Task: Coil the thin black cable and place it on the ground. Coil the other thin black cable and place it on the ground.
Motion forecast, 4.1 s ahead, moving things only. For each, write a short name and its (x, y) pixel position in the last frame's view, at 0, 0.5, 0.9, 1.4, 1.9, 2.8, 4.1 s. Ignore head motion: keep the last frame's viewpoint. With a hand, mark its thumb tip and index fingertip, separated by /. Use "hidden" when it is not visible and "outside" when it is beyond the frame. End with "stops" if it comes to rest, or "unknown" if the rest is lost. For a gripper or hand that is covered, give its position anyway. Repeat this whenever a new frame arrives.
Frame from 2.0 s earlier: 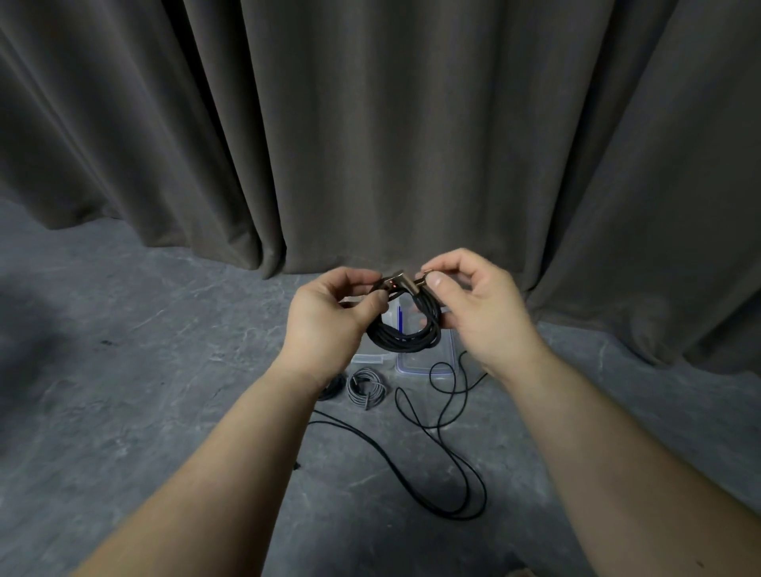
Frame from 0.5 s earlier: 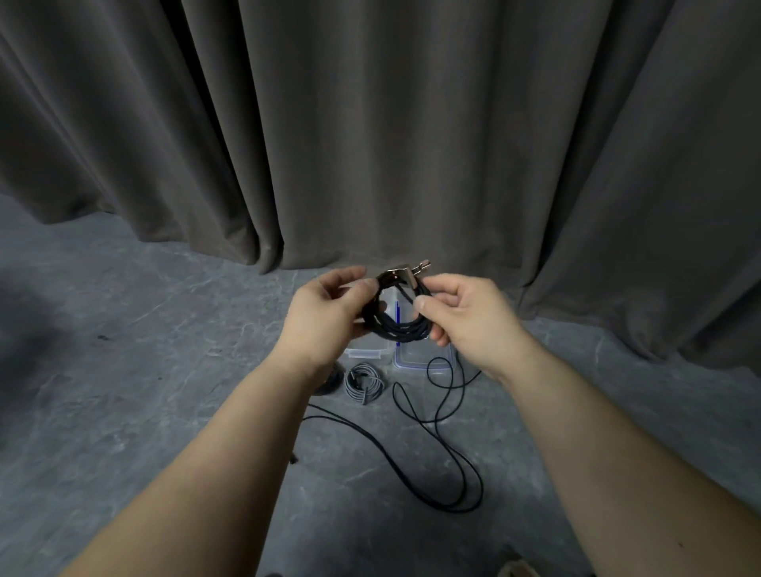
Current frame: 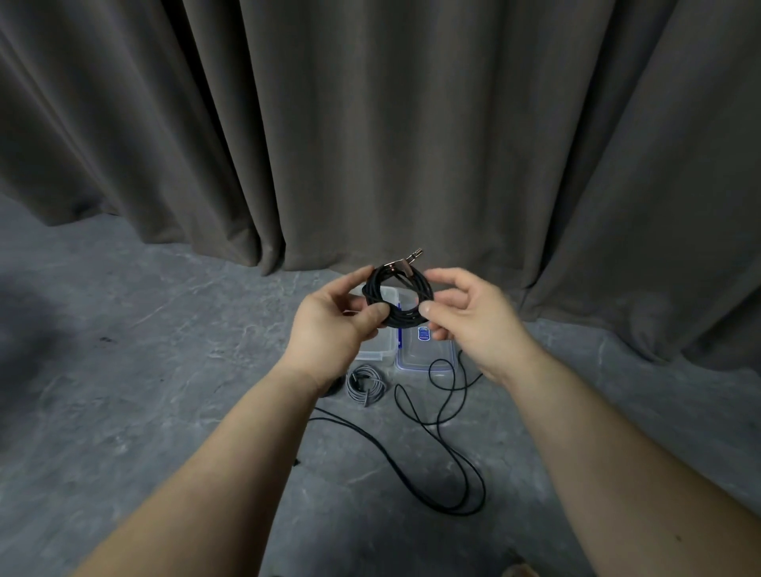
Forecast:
black audio cable with metal plugs: (398, 296) (369, 311) (362, 348) (364, 379) stops
long black power cable: (442, 443) (442, 443) (442, 443) (442, 443) (442, 443) (443, 425) (356, 430)
left hand: (385, 307)/(374, 267) (350, 323)/(347, 296) (346, 362)/(347, 352) (352, 396)/(350, 379) (352, 397)/(347, 373) (391, 415)/(394, 402) (293, 442)/(290, 442)
right hand: (420, 303)/(421, 274) (391, 320)/(390, 304) (380, 356)/(378, 346) (383, 385)/(380, 376) (379, 382)/(383, 374) (425, 422)/(426, 423) (335, 424)/(335, 430)

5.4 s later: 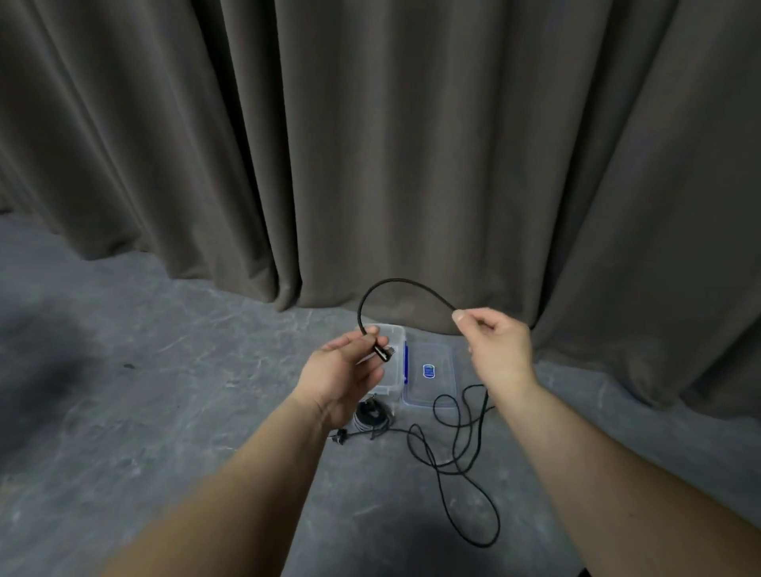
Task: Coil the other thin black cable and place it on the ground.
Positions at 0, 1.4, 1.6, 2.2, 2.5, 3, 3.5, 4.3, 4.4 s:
long black power cable: (446, 303) (422, 341) (425, 337) (391, 312) (374, 308) (398, 329) (421, 345) (414, 344) (420, 343)
left hand: (375, 336)/(380, 329) (415, 324)/(438, 337) (422, 323)/(442, 329) (376, 294)/(396, 284) (371, 300)/(378, 282) (396, 321)/(406, 310) (414, 328)/(438, 334) (403, 314)/(422, 336) (409, 316)/(435, 333)
right hand: (458, 311)/(453, 314) (435, 320)/(442, 320) (440, 316)/(439, 316) (441, 332)/(441, 333) (435, 365)/(419, 364) (413, 365)/(387, 364) (437, 315)/(438, 312) (427, 310)/(415, 324) (432, 306)/(425, 326)

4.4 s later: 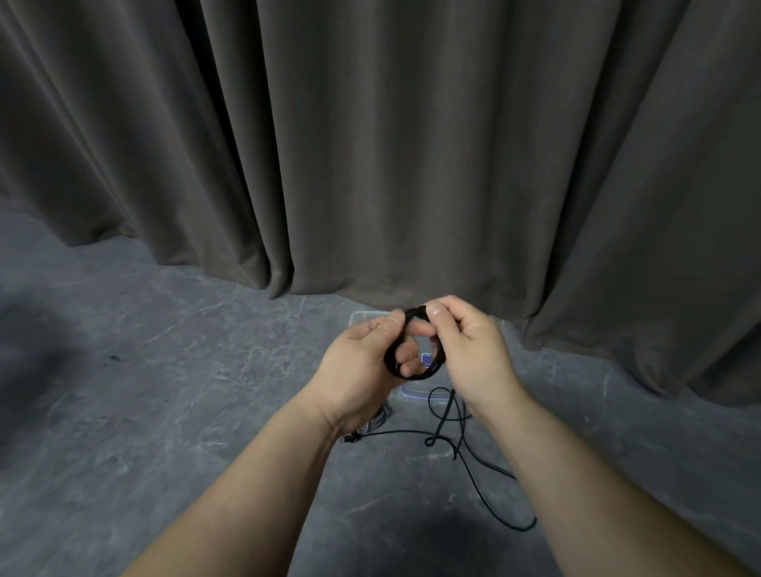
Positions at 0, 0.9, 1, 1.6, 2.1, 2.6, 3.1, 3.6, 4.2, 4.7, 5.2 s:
long black power cable: (415, 344) (347, 312) (353, 317) (400, 345) (415, 345) (402, 333) (415, 331) (405, 330) (365, 307) (331, 312) (371, 329)
left hand: (402, 313)/(432, 334) (333, 286)/(349, 283) (343, 291)/(359, 288) (388, 315)/(405, 331) (403, 317)/(425, 333) (385, 303)/(417, 310) (415, 322)/(422, 329) (397, 318)/(416, 319) (342, 286)/(347, 297) (306, 298)/(314, 302) (352, 311)/(364, 327)
right hand: (429, 301)/(421, 323) (402, 353)/(398, 357) (392, 372)/(377, 370) (403, 321)/(420, 324) (416, 309)/(420, 319) (418, 313)/(395, 300) (430, 310)/(410, 307) (418, 307)/(399, 312) (404, 329)/(410, 350) (420, 345)/(419, 350) (425, 322)/(418, 320)

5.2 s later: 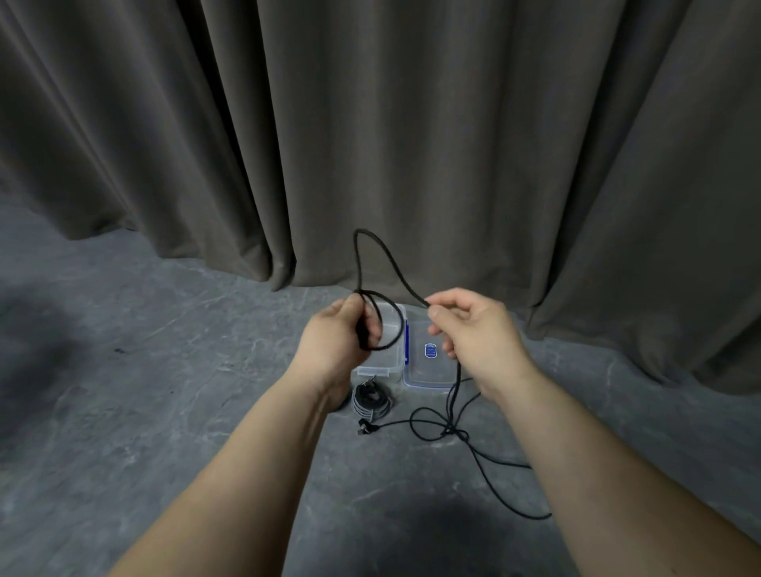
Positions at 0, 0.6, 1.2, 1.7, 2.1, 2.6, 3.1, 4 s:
long black power cable: (377, 318) (350, 313) (383, 326) (395, 328) (403, 330) (421, 324) stops
left hand: (358, 299)/(371, 316) (332, 304)/(343, 311) (358, 297)/(364, 331) (372, 296)/(383, 318) (379, 297)/(393, 321) (425, 303)/(449, 323) (425, 302)/(437, 331) (415, 305)/(424, 315)
right hand: (432, 311)/(425, 308) (446, 332)/(446, 340) (453, 305)/(452, 304) (439, 305)/(437, 302) (396, 319)/(397, 306) (427, 299)/(410, 279) (426, 292)/(418, 325) (431, 294)/(410, 308)

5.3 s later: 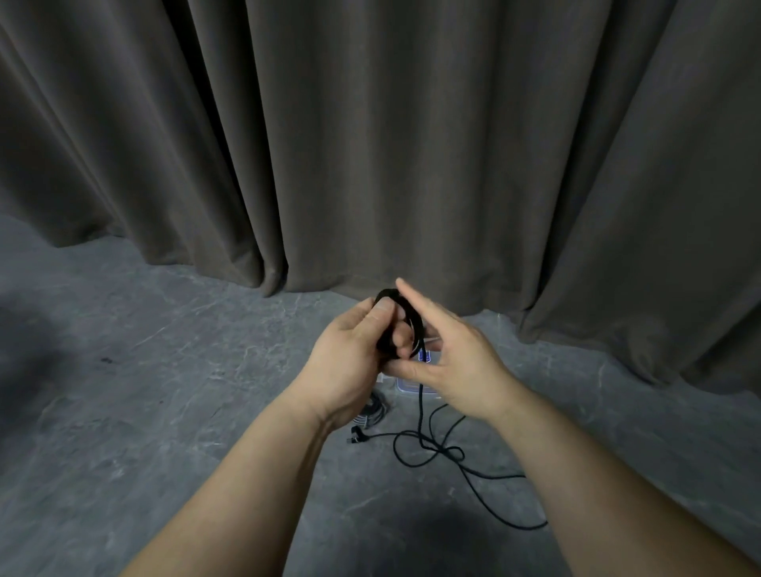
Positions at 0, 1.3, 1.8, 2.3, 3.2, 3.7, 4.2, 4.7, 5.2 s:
long black power cable: (401, 324) (407, 323) (387, 313) (390, 315) (358, 320) (405, 326) stops
left hand: (391, 299)/(404, 321) (397, 301)/(410, 330) (372, 295)/(382, 318) (385, 300)/(395, 325) (352, 297)/(360, 328) (404, 311)/(406, 343) (389, 298)/(405, 315) (405, 308)/(415, 330) (403, 304)/(406, 331)
right hand: (376, 369)/(393, 275) (414, 301)/(393, 292) (417, 306)/(404, 295) (405, 310)/(400, 310) (393, 346)/(364, 354) (417, 300)/(423, 294) (412, 295)/(390, 287) (412, 296)/(390, 284) (410, 302)/(387, 283)

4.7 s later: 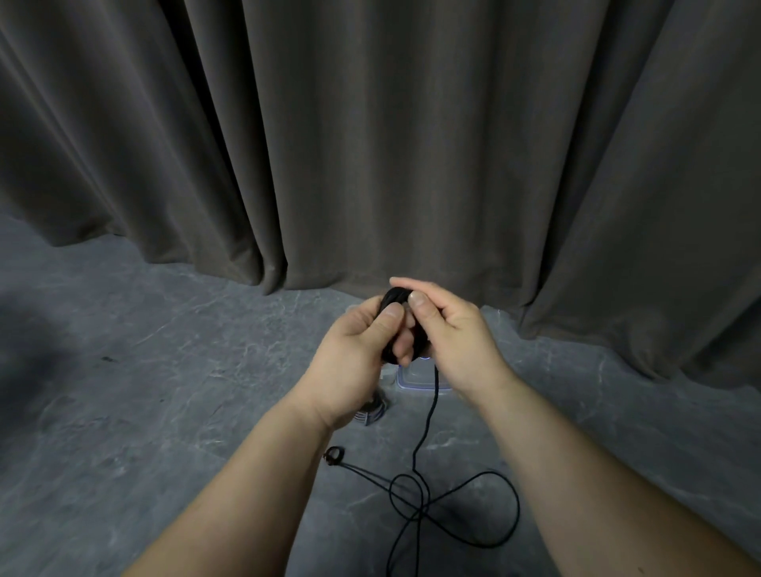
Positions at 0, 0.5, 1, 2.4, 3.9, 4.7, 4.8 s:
long black power cable: (403, 324) (402, 321) (316, 289) (405, 337) (398, 318) stops
left hand: (403, 304)/(413, 326) (401, 300)/(404, 327) (284, 274)/(292, 288) (386, 292)/(404, 335) (390, 300)/(407, 314) (384, 297)/(396, 315) (387, 296)/(397, 318)
right hand: (410, 292)/(388, 280) (408, 298)/(386, 279) (420, 337)/(420, 335) (406, 308)/(411, 294) (419, 311)/(388, 294) (415, 300)/(392, 294) (415, 300)/(392, 293)

